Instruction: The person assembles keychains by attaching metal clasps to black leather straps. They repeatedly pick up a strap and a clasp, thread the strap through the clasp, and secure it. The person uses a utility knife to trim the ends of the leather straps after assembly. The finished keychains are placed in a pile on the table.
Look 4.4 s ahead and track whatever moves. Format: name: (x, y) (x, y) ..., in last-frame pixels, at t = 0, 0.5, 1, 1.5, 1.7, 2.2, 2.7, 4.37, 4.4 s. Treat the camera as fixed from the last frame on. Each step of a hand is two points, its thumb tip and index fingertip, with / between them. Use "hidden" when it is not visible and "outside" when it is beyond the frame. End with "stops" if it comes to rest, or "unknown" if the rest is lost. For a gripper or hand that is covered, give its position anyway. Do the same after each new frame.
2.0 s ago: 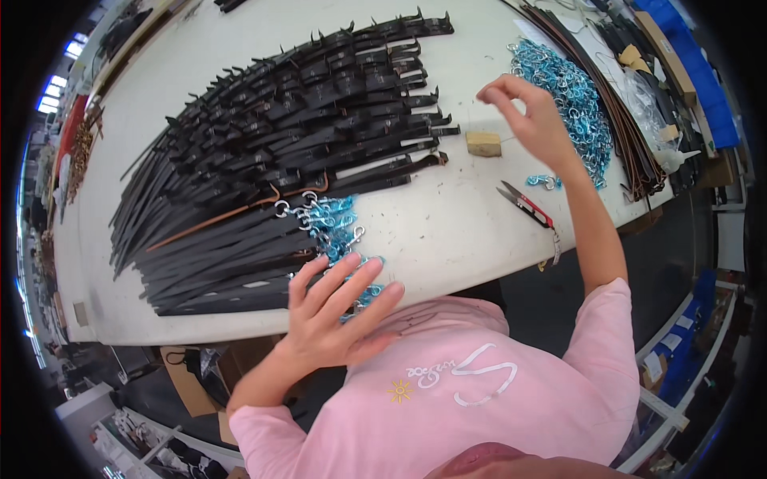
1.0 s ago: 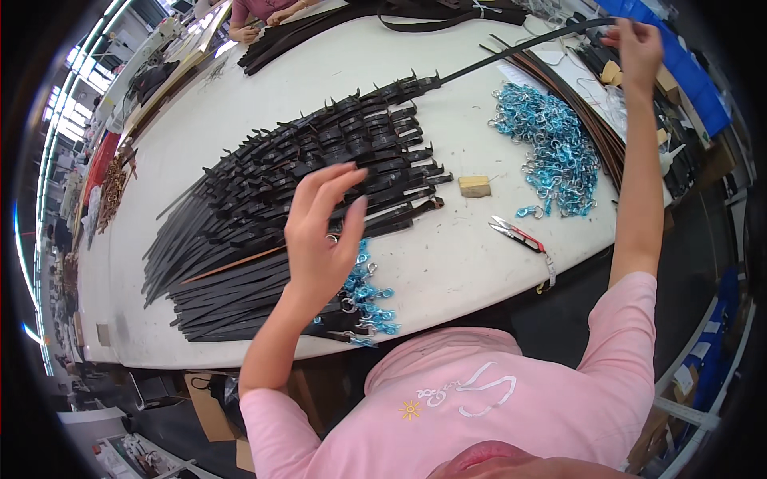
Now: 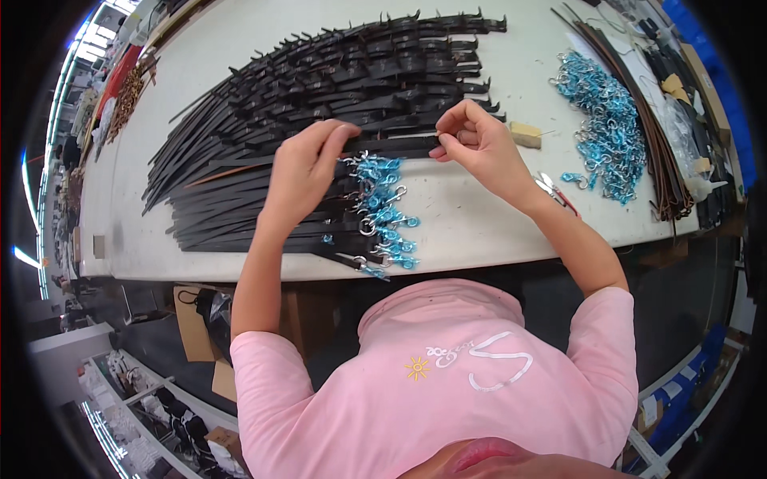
black leather strap: (366, 147) (422, 149) stops
left hand: (348, 131)/(353, 130) (415, 149)/(425, 147) (423, 148)/(426, 151) (422, 144)/(423, 150) (423, 146)/(424, 150) (425, 151)/(426, 150) (427, 152)/(425, 153) (422, 153)/(420, 158) (422, 154)/(419, 159)

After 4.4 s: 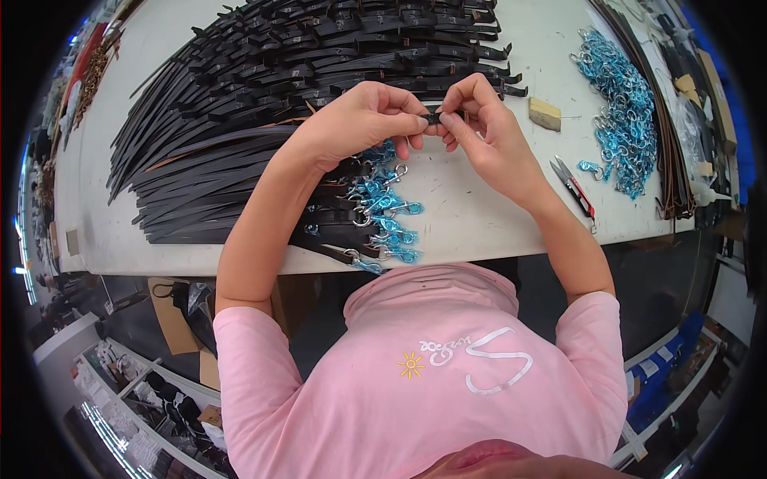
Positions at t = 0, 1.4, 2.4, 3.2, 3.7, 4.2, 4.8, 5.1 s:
black leather strap: (431, 117) (432, 114) (431, 120) (433, 118) (401, 115) (335, 111) (375, 113) (353, 111)
metal clasp with blue film: hidden hidden hidden hidden hidden hidden (613, 124) (693, 114)
left hand: (430, 127)/(424, 132) (426, 120)/(430, 125) (430, 112)/(425, 132) (430, 127)/(425, 133) (408, 142)/(411, 119) (339, 117)/(338, 111) (385, 122)/(397, 100) (390, 119)/(394, 94)
right hand: (445, 115)/(449, 107) (442, 114)/(446, 105) (443, 121)/(447, 112) (443, 120)/(447, 111) (431, 130)/(440, 113) (601, 126)/(603, 114) (607, 124)/(612, 120) (696, 116)/(692, 105)

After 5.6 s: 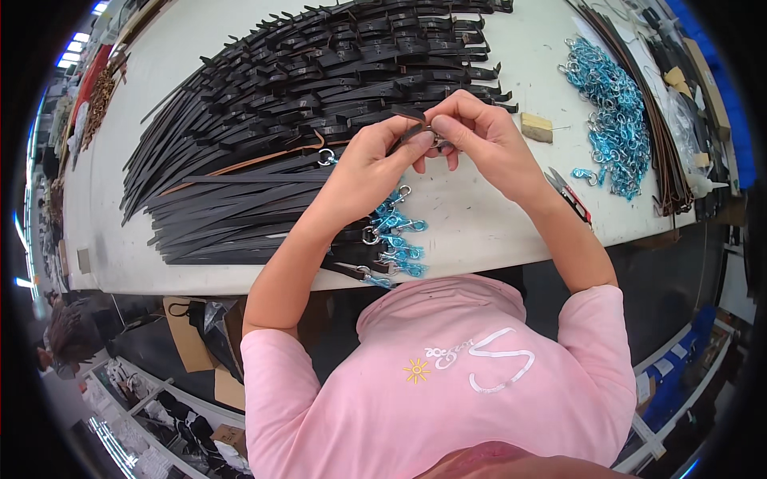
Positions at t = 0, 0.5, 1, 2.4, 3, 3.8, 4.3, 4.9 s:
metal clasp with blue film: (440, 141) (433, 138) (446, 145) (454, 140) (456, 146) (465, 158) hidden hidden
left hand: (431, 135)/(430, 143) (418, 128)/(417, 148) (428, 147)/(423, 140) (431, 160)/(430, 129) (429, 164)/(435, 131) (419, 164)/(420, 143) (420, 161)/(416, 144) (415, 159)/(415, 140)
right hand: (439, 121)/(425, 120) (445, 141)/(430, 133) (452, 131)/(435, 137) (459, 148)/(451, 132) (461, 147)/(448, 144) (445, 151)/(439, 154) stops

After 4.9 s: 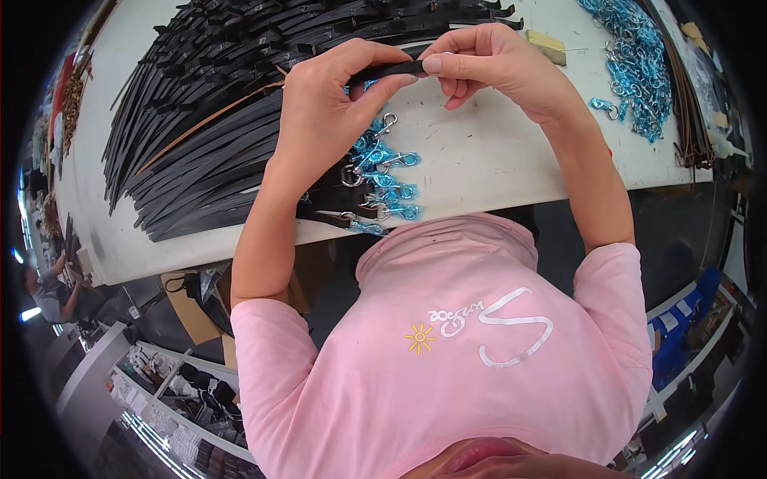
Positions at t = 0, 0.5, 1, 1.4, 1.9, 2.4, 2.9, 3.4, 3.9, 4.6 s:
black leather strap: (383, 71) (383, 68) (385, 71) (384, 71) (393, 80) (417, 82) (433, 89) stops
metal clasp with blue film: hidden hidden (449, 58) (454, 60) (468, 68) (471, 76) (482, 102) (478, 94) (475, 89) (474, 84)
left hand: (398, 80)/(396, 59) (397, 80)/(395, 58) (402, 81)/(399, 60) (406, 79)/(406, 58) (401, 89)/(406, 67) (405, 88)/(406, 75) (419, 86)/(421, 86) (411, 85)/(418, 83) stops
right hand: (427, 65)/(421, 70) (427, 64)/(424, 71) (421, 67)/(420, 71) (418, 68)/(422, 74) (441, 76)/(430, 78) (440, 84)/(442, 87) (456, 90)/(456, 96) (454, 89)/(454, 94) (451, 88)/(453, 91) (450, 85)/(449, 89)

